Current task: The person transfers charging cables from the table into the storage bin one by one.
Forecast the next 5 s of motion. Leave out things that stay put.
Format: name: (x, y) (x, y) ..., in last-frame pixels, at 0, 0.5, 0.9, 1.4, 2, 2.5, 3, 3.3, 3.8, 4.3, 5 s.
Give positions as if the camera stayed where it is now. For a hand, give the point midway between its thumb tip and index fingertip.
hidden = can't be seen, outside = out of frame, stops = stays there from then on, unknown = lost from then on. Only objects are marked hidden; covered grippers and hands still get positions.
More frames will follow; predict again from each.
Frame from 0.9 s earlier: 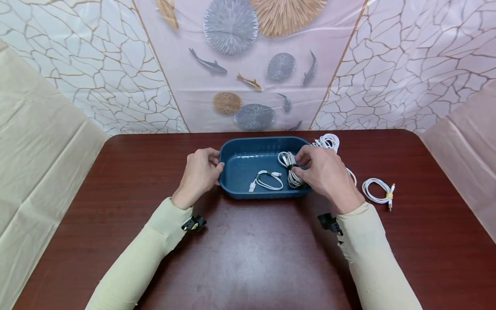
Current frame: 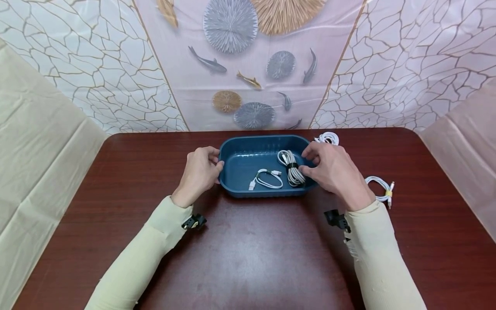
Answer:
right hand: (305, 163) (307, 161) (308, 160) (312, 161) (317, 161) (321, 161) (325, 160) (327, 160) (332, 161) (338, 161) (344, 161)

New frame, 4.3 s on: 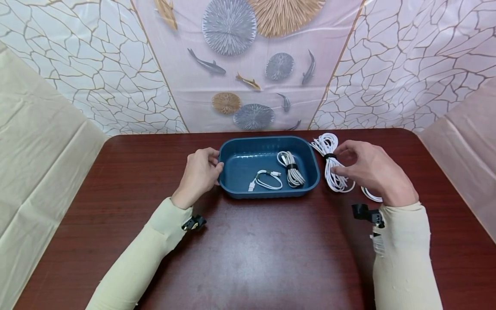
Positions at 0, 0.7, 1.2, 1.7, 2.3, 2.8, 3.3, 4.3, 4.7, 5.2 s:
right hand: (337, 162) (343, 162) (347, 162) (350, 162) (352, 164) (356, 165) (357, 165) (362, 168) (366, 168) (370, 171)

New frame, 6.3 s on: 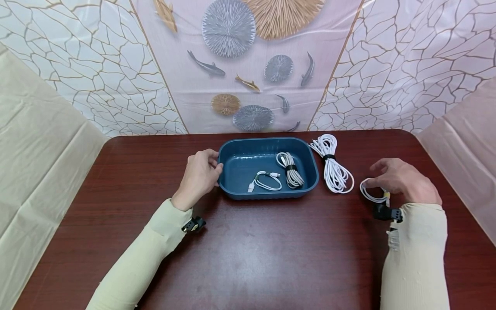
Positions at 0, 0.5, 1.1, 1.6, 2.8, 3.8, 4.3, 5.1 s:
right hand: (372, 177) (371, 180) (369, 185) (370, 187) (369, 186) (369, 185) (369, 183) (370, 180)

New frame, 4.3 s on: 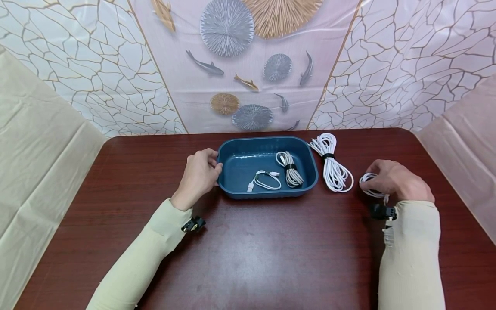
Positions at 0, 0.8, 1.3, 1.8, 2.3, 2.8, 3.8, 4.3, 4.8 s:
small coiled white cable with yellow tie: (374, 185) (375, 183) (374, 181) (373, 179) (372, 176) (371, 175) (367, 171) (365, 168) (362, 167)
right hand: (369, 181) (369, 179) (370, 177) (368, 174) (368, 171) (367, 168) (362, 165) (359, 163) (356, 162)

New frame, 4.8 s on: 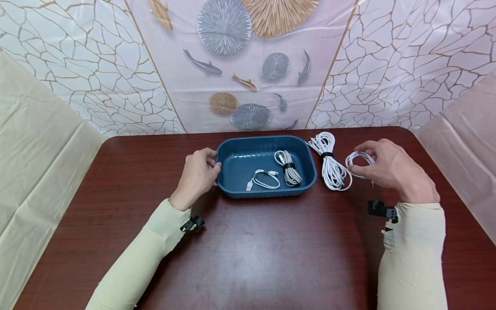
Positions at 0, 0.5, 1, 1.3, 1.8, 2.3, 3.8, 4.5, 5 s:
small coiled white cable with yellow tie: (360, 165) (358, 164) (354, 163) (351, 163) (349, 162) (344, 162) (322, 159) (313, 159) (307, 158)
right hand: (354, 160) (353, 159) (348, 159) (346, 158) (342, 157) (338, 155) (317, 152) (308, 153) (304, 153)

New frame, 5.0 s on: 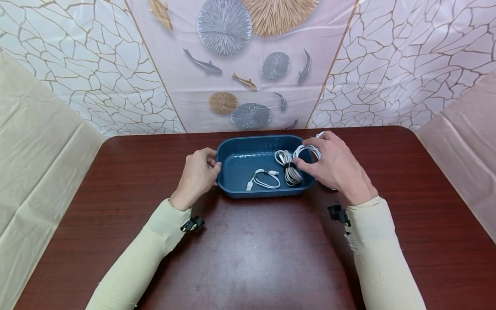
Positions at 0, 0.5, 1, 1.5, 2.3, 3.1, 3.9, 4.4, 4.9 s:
small coiled white cable with yellow tie: (308, 158) (300, 156) (296, 153) (290, 152) (286, 156) (287, 150) (279, 146) (274, 146) (272, 146)
right hand: (305, 153) (297, 152) (293, 149) (287, 148) (284, 153) (284, 147) (277, 144) (271, 143) (270, 144)

